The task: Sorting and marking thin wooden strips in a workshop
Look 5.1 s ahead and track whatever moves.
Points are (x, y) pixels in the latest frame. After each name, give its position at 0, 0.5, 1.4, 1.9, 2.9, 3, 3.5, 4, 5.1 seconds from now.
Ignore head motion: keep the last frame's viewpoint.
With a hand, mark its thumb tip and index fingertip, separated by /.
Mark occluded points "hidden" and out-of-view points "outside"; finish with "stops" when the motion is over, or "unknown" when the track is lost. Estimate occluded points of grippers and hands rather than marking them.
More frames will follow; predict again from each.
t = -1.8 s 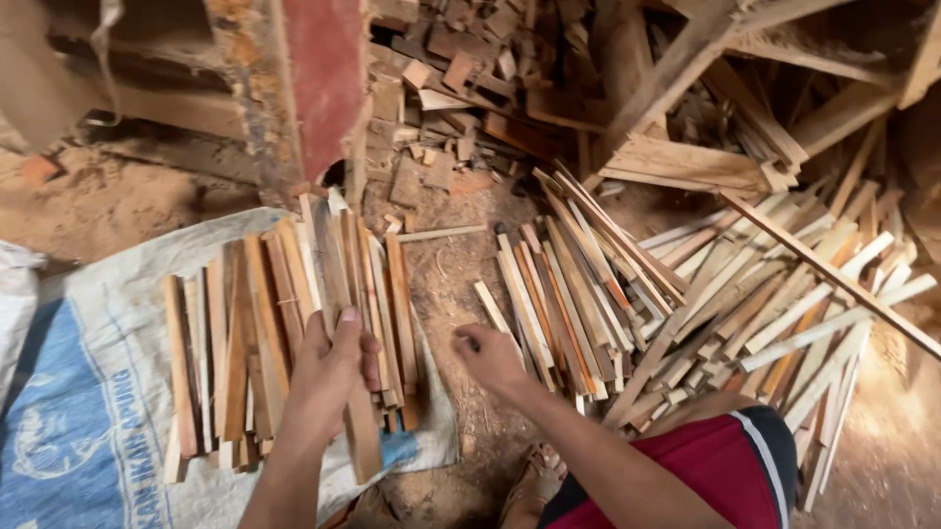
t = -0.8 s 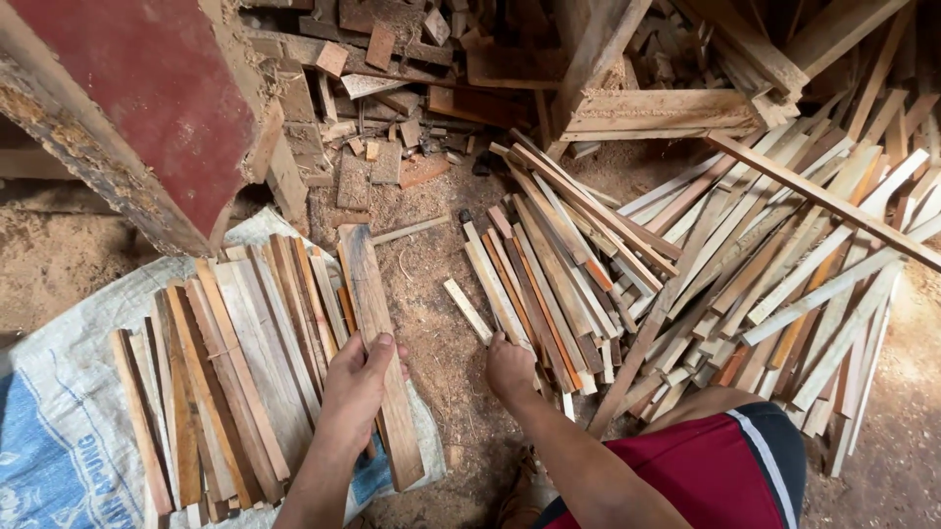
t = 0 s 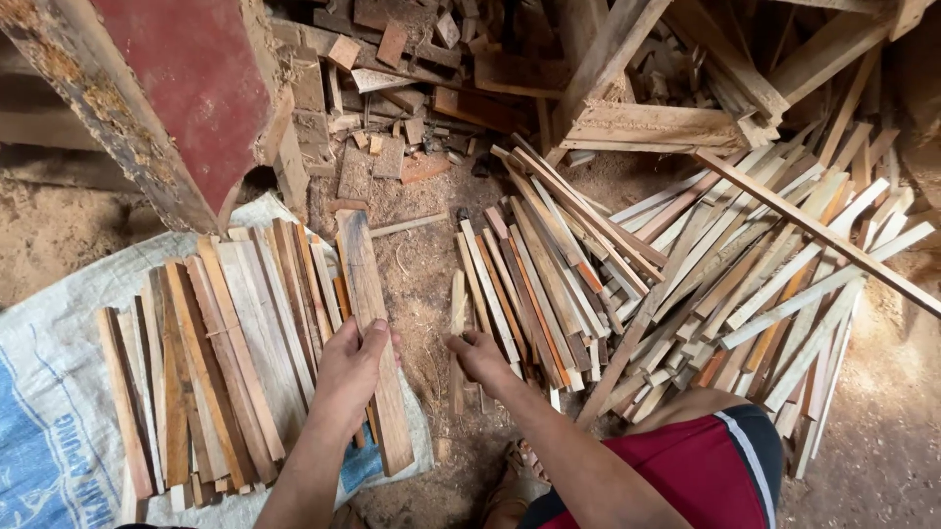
wide wooden template board with end stop: (373, 342) (370, 358) (370, 350) (377, 347) (387, 353) (384, 352) (394, 357) (399, 354) (402, 346)
pale cream wooden strip: (457, 338) (445, 338) (396, 341) (406, 336) (414, 333) (411, 332) (423, 330) (425, 329) (431, 323)
left hand: (379, 326)/(384, 327) (384, 340)/(389, 315) (392, 320)/(393, 344) (399, 322)/(397, 348) (405, 320)/(405, 343) (403, 318)/(404, 342) (415, 317)/(411, 333) (415, 315)/(406, 325) (415, 306)/(397, 311)
right hand: (449, 339)/(456, 356) (446, 329)/(432, 342) (506, 364)/(522, 358) (443, 389)/(463, 385) (498, 323)/(540, 304) (502, 331)/(535, 308) (503, 290)/(510, 288) (547, 275)/(546, 282) (497, 351)/(526, 335)

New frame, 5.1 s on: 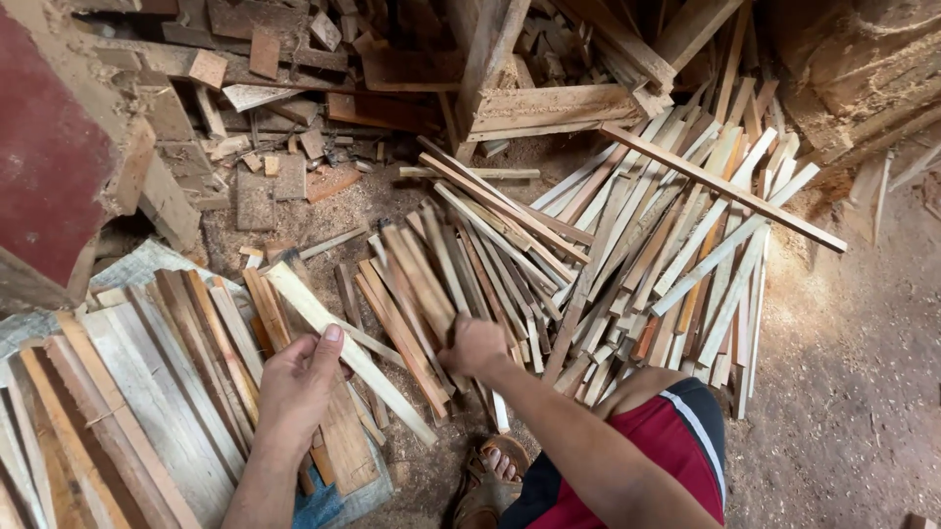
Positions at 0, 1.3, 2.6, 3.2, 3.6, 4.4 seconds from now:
wide wooden template board with end stop: (328, 382) (318, 393) (315, 393) (313, 392) (305, 406) (312, 401)
pale cream wooden strip: (353, 354) (343, 362) (336, 363) (336, 361) (330, 373) (337, 377)
bunch of long brown wooden strips: (504, 206) (504, 206) (504, 206) (504, 206) (504, 206) (458, 199)
left hand: (333, 337)/(319, 344) (324, 346)/(329, 362) (317, 346)/(330, 363) (319, 344)/(333, 370) (314, 357)/(330, 373) (316, 361)/(332, 369)
right hand: (442, 359)/(469, 336) (459, 326)/(496, 269) (468, 283)/(519, 261) (454, 347)/(481, 326) (435, 296)/(460, 277) (495, 235)/(522, 217)

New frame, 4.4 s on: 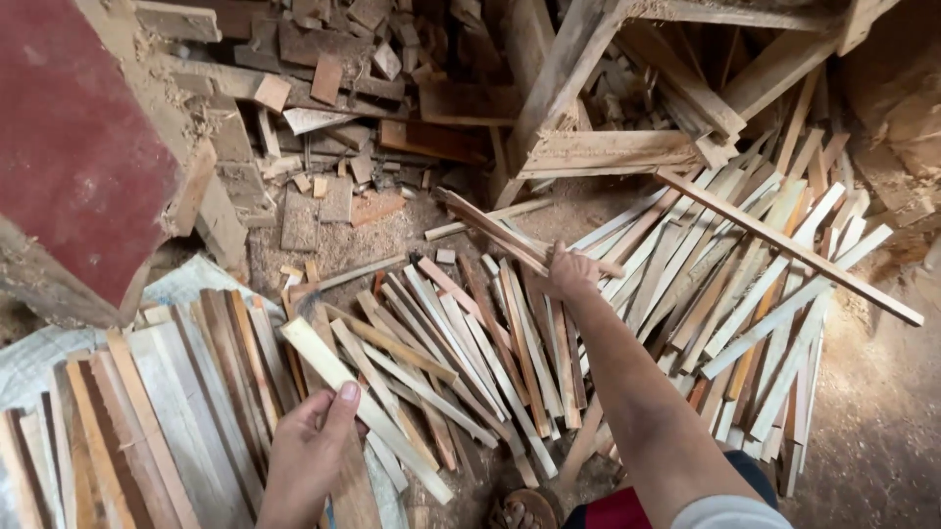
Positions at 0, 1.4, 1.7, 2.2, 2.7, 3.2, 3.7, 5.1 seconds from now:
wide wooden template board with end stop: (341, 433) (380, 434) (402, 416) (363, 413) (331, 360) (295, 403) (299, 407) (312, 412)
pale cream wooden strip: (368, 410) (407, 471) (418, 478) (360, 415) (338, 369) (296, 395) (289, 399) (304, 396)
dark green pencil: hidden hidden (440, 399) (437, 423) (451, 428) hidden hidden (371, 445)
left hand: (350, 393)/(363, 400) (382, 420)/(403, 418) (401, 419)/(420, 407) (317, 398)/(360, 370) (393, 441)/(403, 406) (390, 447)/(389, 395) (387, 448)/(377, 403) (417, 463)/(411, 414)
right hand: (533, 268)/(562, 252) (410, 430)/(417, 463) (420, 408)/(404, 402) (399, 433)/(390, 408) (415, 453)/(437, 442) (425, 451)/(412, 414) (424, 460)/(414, 419) (349, 458)/(321, 442)

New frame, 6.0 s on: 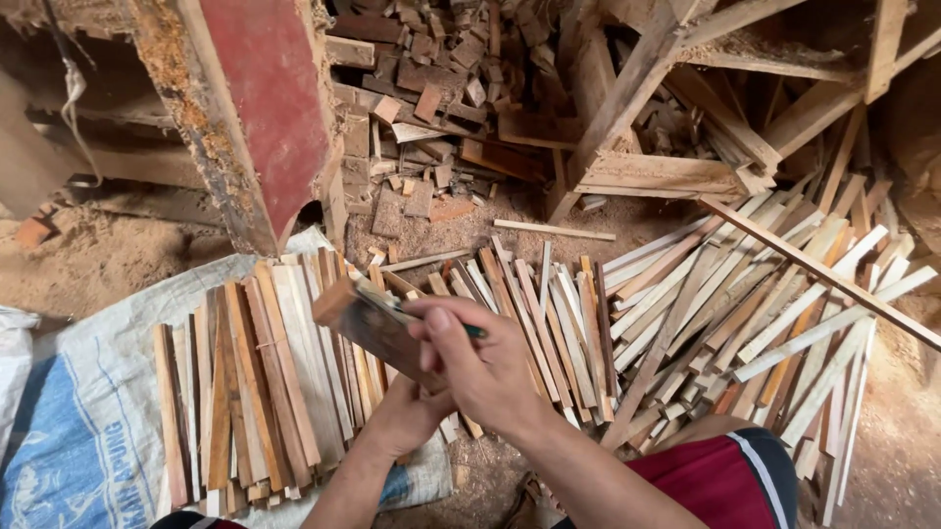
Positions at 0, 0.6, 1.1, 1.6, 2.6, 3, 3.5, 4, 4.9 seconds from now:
wide wooden template board with end stop: (385, 338) (393, 338) (307, 328) (302, 351) (350, 354) (379, 313) (459, 308) (489, 270) (503, 307)
pale cream wooden strip: (390, 306) (401, 306) (327, 312) (339, 339) (249, 369) stops
dark green pencil: (448, 325) (445, 317) (504, 349) (474, 349) (407, 349) (448, 380) (505, 348) (542, 321) (539, 362)
tan wooden strip: hidden hidden (438, 310) (438, 310) (438, 310) (438, 310) (438, 310) (438, 310) (380, 326)
left hand: (475, 390)/(472, 361) (472, 399)/(471, 371) (386, 347)/(382, 317) (334, 371)/(330, 362) (385, 351)/(384, 345) (391, 318)/(417, 319) (406, 330)/(403, 326) (434, 348)/(420, 302) (405, 336)/(407, 316)
right hand: (432, 325)/(408, 312) (436, 315)/(411, 307) (511, 344)/(497, 354) (406, 389)/(396, 393) (442, 335)/(412, 335) (415, 406)/(435, 358) (491, 354)/(500, 330) (506, 346)/(525, 312) (508, 379)/(523, 346)

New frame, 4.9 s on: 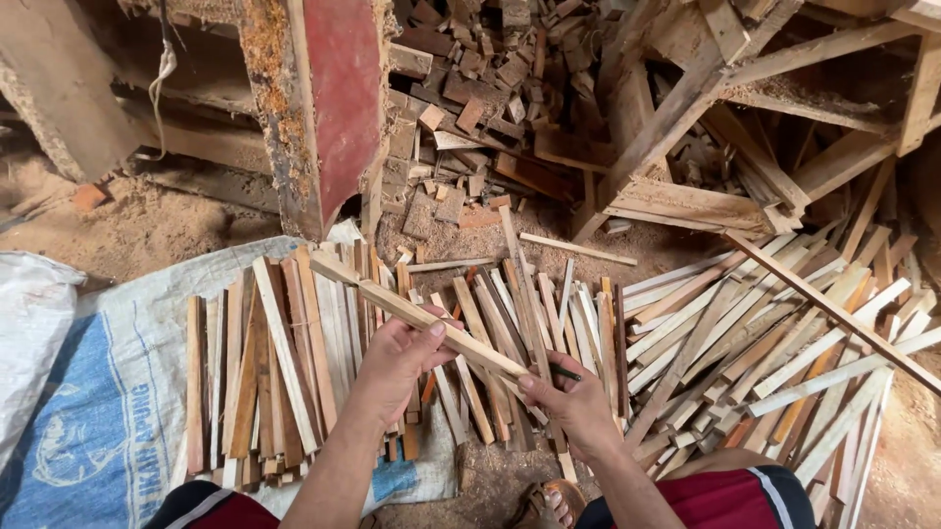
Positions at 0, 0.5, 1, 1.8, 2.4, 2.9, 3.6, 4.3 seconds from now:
wide wooden template board with end stop: (529, 316) (434, 335) (430, 344) (457, 321) (414, 352) (423, 349) (409, 357) (400, 342)
dark green pencil: (560, 372) (476, 400) (494, 398) (529, 394) (516, 396) (523, 365) (480, 344) (533, 363)
tan wooden strip: (419, 319) (409, 363) (415, 393) (420, 369) stops
left hand: (438, 332)/(440, 314) (421, 368)/(416, 370) (425, 394)/(406, 386) (478, 380)/(480, 352) (483, 388)/(480, 351) (501, 386)/(499, 369) (489, 385)/(490, 387) (485, 387)/(494, 360)
right hand: (530, 385)/(544, 356) (444, 414)/(466, 385) (442, 401)/(457, 379) (497, 402)/(520, 356) (492, 417)/(499, 372) (509, 358)/(480, 340) (458, 342)/(429, 330) (508, 356)/(480, 350)

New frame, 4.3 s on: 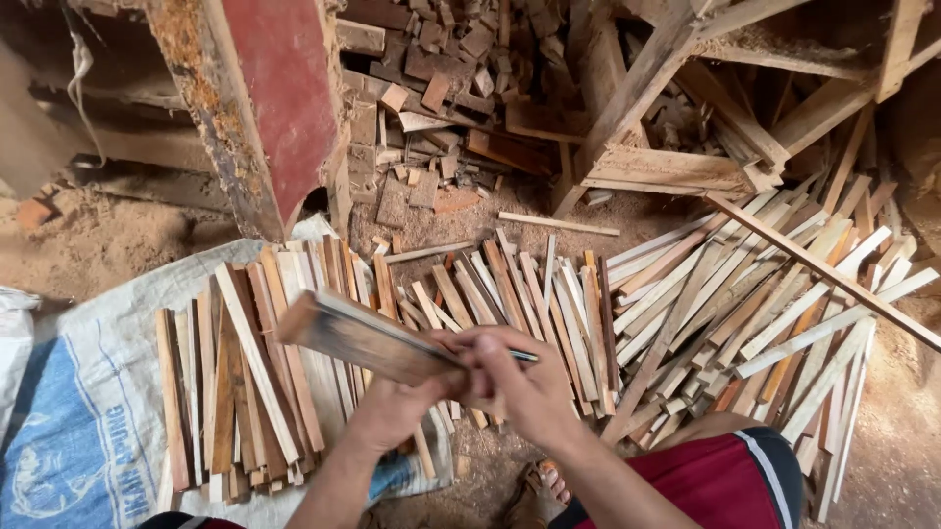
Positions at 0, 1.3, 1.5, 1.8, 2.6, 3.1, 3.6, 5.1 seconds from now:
wide wooden template board with end stop: (368, 341) (284, 372) (258, 376) (272, 355) (374, 352) (433, 361) (454, 309) (382, 351)
dark green pencil: (507, 353) (388, 385) (321, 381) (366, 388) (448, 383) (488, 362) hidden (487, 375)
grey-brown wooden strip: (385, 325) (329, 339) (272, 358) stops
light brown wooden strip: hidden (431, 350) (431, 350) (431, 350) (435, 347) (405, 322) (414, 330) (394, 334)
left hand: (461, 380)/(469, 351) (294, 346)/(290, 343) (262, 351)/(259, 358) (283, 336)/(286, 342) (375, 343)/(363, 295) (438, 336)/(446, 331) (438, 356)/(459, 337) (449, 382)/(449, 343)
right hand: (481, 348)/(451, 343) (360, 389)/(356, 385) (289, 386)/(290, 380) (343, 388)/(338, 381) (445, 394)/(446, 375) (463, 374)/(464, 355) (485, 367)/(471, 372) (464, 396)/(465, 357)

